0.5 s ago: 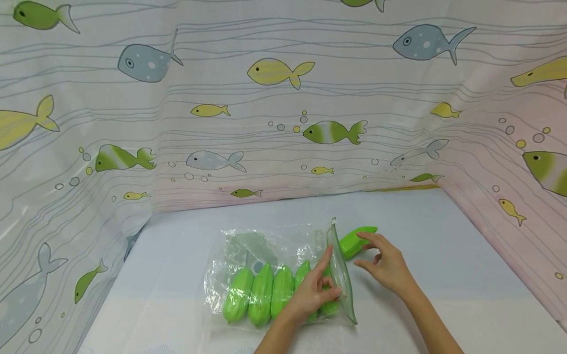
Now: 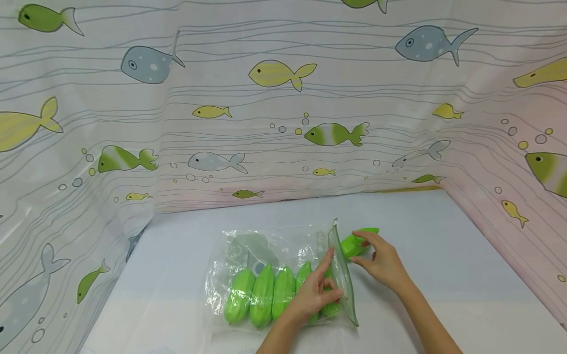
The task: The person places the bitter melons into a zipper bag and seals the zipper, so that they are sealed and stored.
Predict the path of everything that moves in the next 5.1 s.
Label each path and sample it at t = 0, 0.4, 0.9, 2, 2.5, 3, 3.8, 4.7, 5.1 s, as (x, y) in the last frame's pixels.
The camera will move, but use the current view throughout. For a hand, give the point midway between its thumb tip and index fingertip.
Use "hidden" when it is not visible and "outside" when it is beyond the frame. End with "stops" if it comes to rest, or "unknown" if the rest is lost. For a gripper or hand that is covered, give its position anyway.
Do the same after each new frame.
green toy bitter melon: (358, 243) (358, 242) (362, 241) (370, 242) (374, 251) (376, 250) (365, 260) (355, 276) (354, 279)
right hand: (349, 249) (344, 250) (342, 250) (369, 251) (373, 261) (375, 263) (363, 274) (352, 288) (348, 287)

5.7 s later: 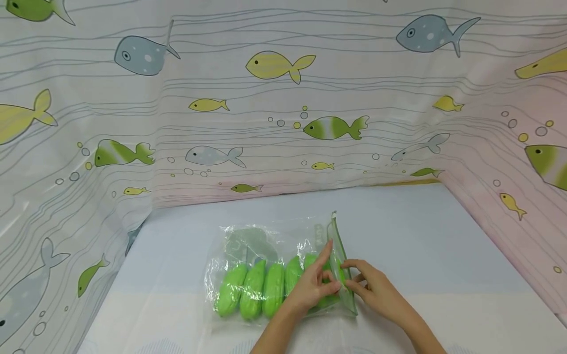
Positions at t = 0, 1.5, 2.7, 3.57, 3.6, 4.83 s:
green toy bitter melon: (337, 274) (324, 288) stops
left hand: (333, 263) (334, 264) (336, 267) (338, 268) (338, 268) (319, 232)
right hand: (337, 275) (336, 284) (341, 289) (353, 316) (353, 316) (352, 323)

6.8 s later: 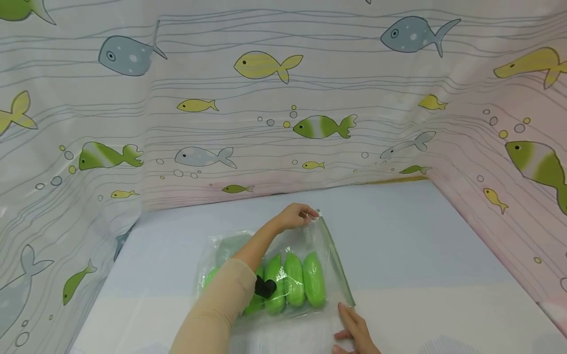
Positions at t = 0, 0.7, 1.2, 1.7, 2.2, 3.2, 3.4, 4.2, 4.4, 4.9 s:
green toy bitter melon: (315, 279) (335, 268) (345, 255) (341, 246) (338, 244) (338, 242) stops
clear zipper bag with green seal: (278, 273) (292, 285) (309, 285) (314, 286) (316, 288) (319, 286) stops
left hand: (308, 220) (295, 223) (288, 228) (281, 230) (278, 235) (275, 235) (275, 235) (278, 218) stops

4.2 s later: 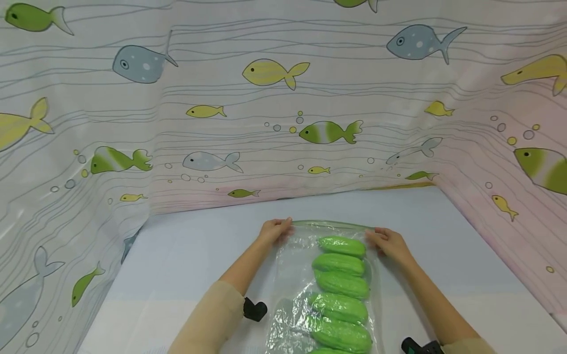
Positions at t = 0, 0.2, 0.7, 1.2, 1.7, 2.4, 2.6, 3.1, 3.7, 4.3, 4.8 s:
green toy bitter melon: (342, 247) (342, 246) (340, 245) (342, 240) (342, 226) (341, 204) (341, 203) (341, 204) (343, 204) (344, 207) (343, 209)
clear zipper bag with green seal: (324, 290) (324, 290) (323, 289) (324, 286) (324, 276) (321, 255) stops
left hand: (283, 222) (284, 221) (281, 222) (277, 220) (270, 204) (260, 186) (259, 185) (256, 187) (260, 184) stops
right hand: (368, 232) (368, 231) (370, 232) (371, 229) (380, 215) (388, 193) (388, 193) (390, 194) (391, 192) (396, 183) (370, 169)

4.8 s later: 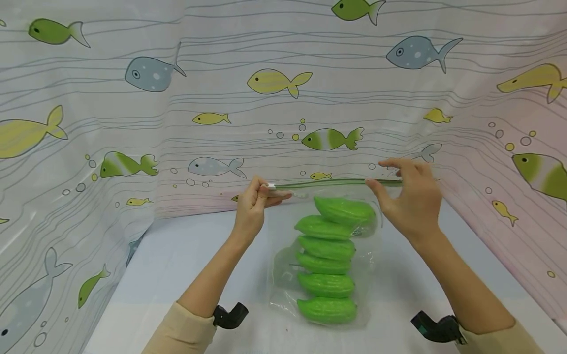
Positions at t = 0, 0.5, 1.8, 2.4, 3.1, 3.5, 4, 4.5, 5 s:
green toy bitter melon: (345, 211) (332, 212) (356, 213) (361, 214) (320, 211) (327, 215) (336, 216) stops
left hand: (266, 190) (266, 191) (262, 199) (262, 201) (259, 204) (257, 205) (257, 205) (258, 206) (261, 197)
right hand: (371, 173) (302, 183) (272, 196) (281, 195) (300, 192) (310, 189) (324, 187) (334, 185) (338, 184)

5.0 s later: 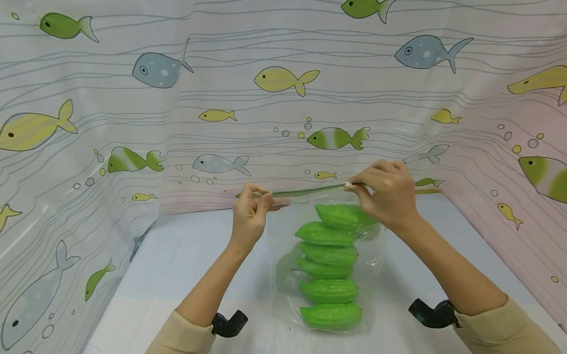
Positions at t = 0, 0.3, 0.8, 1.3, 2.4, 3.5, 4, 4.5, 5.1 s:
left hand: (267, 195) (265, 195) (263, 195) (262, 196) (259, 195) (259, 196) (258, 204) (269, 206) (276, 196)
right hand: (344, 184) (346, 183) (353, 181) (362, 179) (381, 182) (389, 184) (395, 188) (390, 190) (371, 195)

